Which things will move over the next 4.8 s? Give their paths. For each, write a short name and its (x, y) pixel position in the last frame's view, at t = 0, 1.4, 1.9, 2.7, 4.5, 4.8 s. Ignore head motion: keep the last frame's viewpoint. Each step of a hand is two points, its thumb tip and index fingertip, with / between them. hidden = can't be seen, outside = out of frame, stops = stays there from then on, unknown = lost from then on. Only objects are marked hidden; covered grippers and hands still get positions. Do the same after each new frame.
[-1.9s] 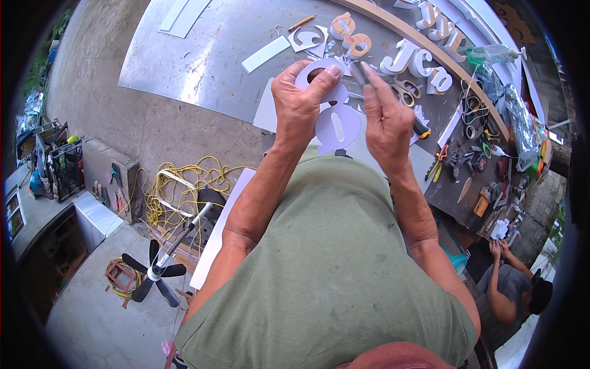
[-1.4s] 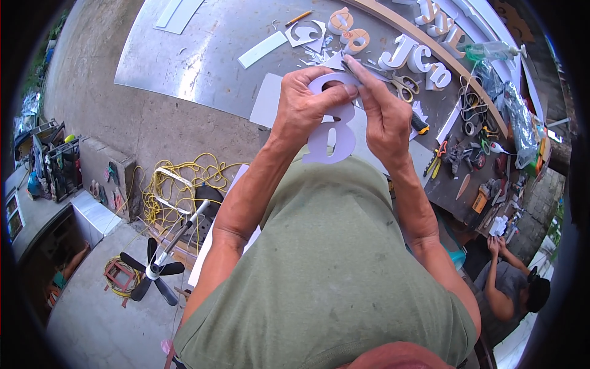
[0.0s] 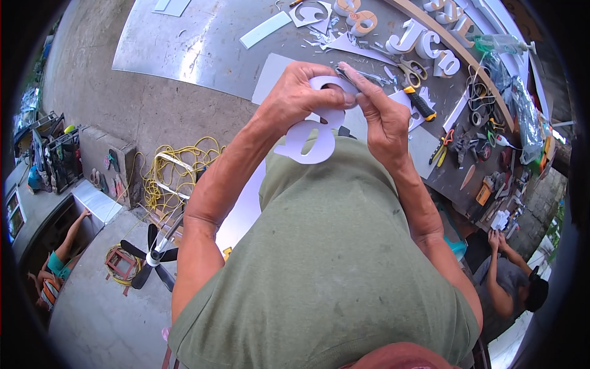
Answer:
white cut-out letter g: (321, 120) (319, 115) (319, 107) (323, 109) (330, 104) (329, 107)
folded grey sandpaper piece: (345, 76) (357, 88) (359, 85) (360, 83) (349, 57) (352, 63)
left hand: (350, 99)/(348, 97) (346, 96)/(346, 92) (346, 91)/(347, 90) (349, 88)/(349, 86) (347, 78)/(346, 79) (346, 78)/(345, 78)
right hand: (358, 97)/(349, 69) (365, 107)/(359, 79) (365, 100)/(359, 73) (364, 97)/(359, 70) (358, 84)/(356, 55) (360, 83)/(356, 57)

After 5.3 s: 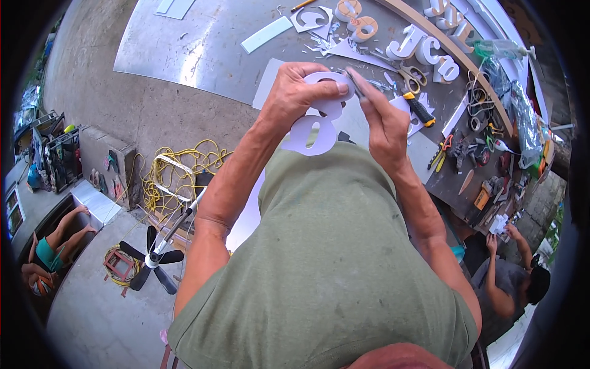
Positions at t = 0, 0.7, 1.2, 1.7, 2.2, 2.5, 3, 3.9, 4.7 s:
folded grey sandpaper piece: (354, 84) (344, 80) (336, 71) (339, 76) (369, 86) (367, 91) (361, 88) (362, 97) (360, 101)
left hand: (346, 93)/(346, 92) (342, 93)/(341, 91) (343, 99)/(342, 96) (342, 96)/(341, 94) (344, 100)/(338, 98) (349, 102)/(341, 96) (350, 99)/(345, 95) (352, 100)/(350, 96) (350, 105)/(347, 99)
right hand: (361, 98)/(354, 72) (354, 100)/(350, 72) (350, 100)/(346, 70) (351, 99)/(345, 72) (380, 95)/(370, 79) (359, 99)/(359, 79) (362, 102)/(362, 74) (365, 110)/(362, 84) (364, 112)/(357, 86)

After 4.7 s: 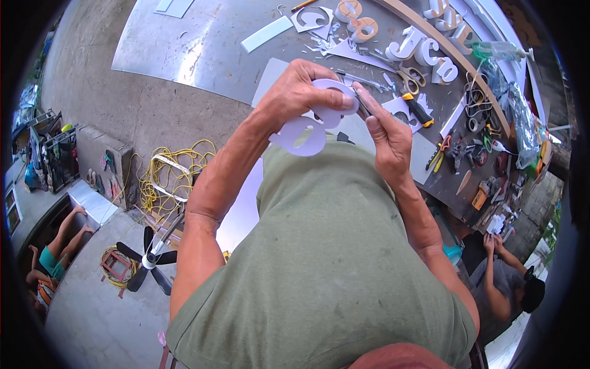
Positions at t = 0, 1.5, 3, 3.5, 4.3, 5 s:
white cut-out letter g: (316, 117) (326, 115) (336, 112) (336, 113) (338, 98) (340, 107)
folded grey sandpaper piece: (360, 101) (357, 80) (362, 69) (362, 77) (364, 75) (359, 58)
left hand: (351, 105)/(348, 99) (354, 93)/(350, 93) (354, 82)/(350, 83) (356, 84)/(353, 86) (351, 70)/(349, 70) (357, 76)/(353, 75)
right hand: (364, 112)/(358, 86) (363, 96)/(360, 67) (368, 90)/(367, 61) (367, 93)/(367, 64) (361, 94)/(367, 62) (371, 86)/(367, 58)

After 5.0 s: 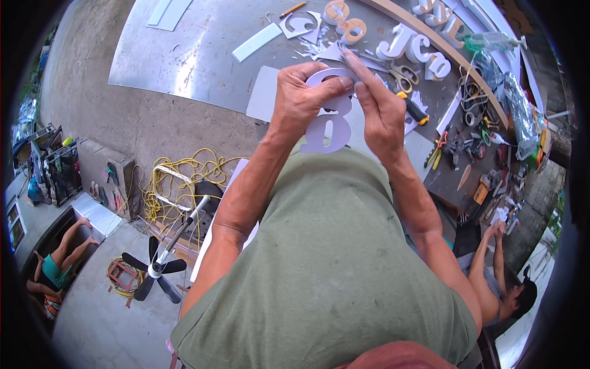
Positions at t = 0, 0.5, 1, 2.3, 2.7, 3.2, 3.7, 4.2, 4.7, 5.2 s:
white cut-out letter g: (331, 111) (315, 120) (309, 125) (315, 109) (328, 104) (345, 106) (344, 109) (347, 114) (347, 117) (350, 120)
folded grey sandpaper piece: (348, 61) (354, 93) (349, 104) (347, 101) (362, 74) (358, 71) (370, 73) (361, 83) (358, 84) (370, 86)
left hand: (346, 79)/(343, 78) (346, 103)/(344, 99) (337, 106)/(334, 103) (332, 78)/(328, 78) (336, 72)/(333, 67) (342, 74)/(342, 77) (339, 74)/(344, 77) (346, 77)/(350, 79) (349, 84)/(354, 85) (350, 81)/(356, 83)
right hand: (361, 88)/(356, 60) (359, 108)/(350, 81) (357, 122)/(348, 96) (357, 110)/(354, 83) (369, 87)/(366, 60) (363, 87)/(357, 63) (386, 75)/(374, 67) (375, 81)/(368, 75) (368, 79)/(365, 86) (378, 76)/(375, 89)

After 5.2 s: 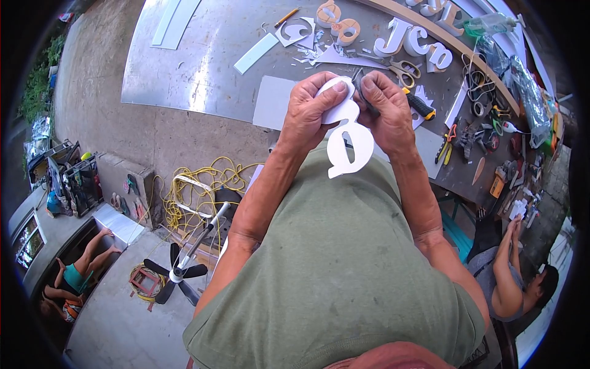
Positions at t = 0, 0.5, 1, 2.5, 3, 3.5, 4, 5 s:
white cut-out letter g: (343, 123) (347, 122) (345, 121) (341, 122) (338, 116) (335, 122) (340, 113) (336, 108)
folded grey sandpaper piece: (360, 87) (354, 83) (354, 84) (347, 76) (347, 74) (349, 87) (360, 81) (356, 74)
right hand: (367, 75)/(366, 88) (362, 78)/(362, 94) (362, 77)/(362, 94) (356, 73)/(353, 88) (356, 72)/(352, 88) (362, 74)/(360, 91) (352, 85)/(351, 79) (356, 90)/(356, 63)

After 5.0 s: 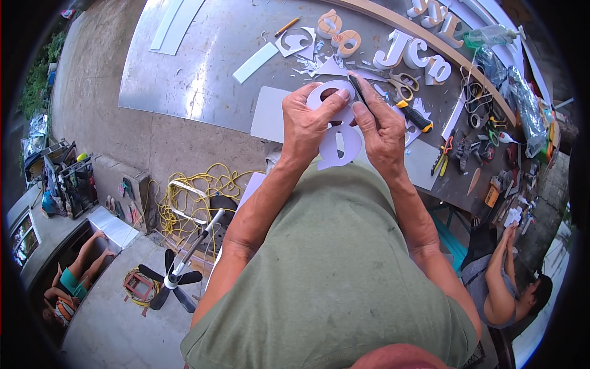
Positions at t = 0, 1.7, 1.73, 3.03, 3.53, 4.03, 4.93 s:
white cut-out letter g: (336, 124) (320, 137) (322, 139) (321, 134) (321, 142) (320, 147) (313, 126)
folded grey sandpaper piece: (357, 89) (341, 99) (337, 94) (337, 89) (343, 108) (336, 106) (359, 110)
left hand: (344, 95)/(344, 92) (335, 110)/(336, 110) (336, 112)/(336, 110) (338, 108)/(336, 107) (337, 117)/(338, 116) (339, 118)/(340, 117) (326, 95)/(324, 94)
right hand: (356, 106)/(357, 78) (351, 115)/(340, 90) (350, 114)/(338, 87) (349, 108)/(341, 82) (355, 120)/(345, 98) (351, 118)/(340, 94) (368, 117)/(363, 95)

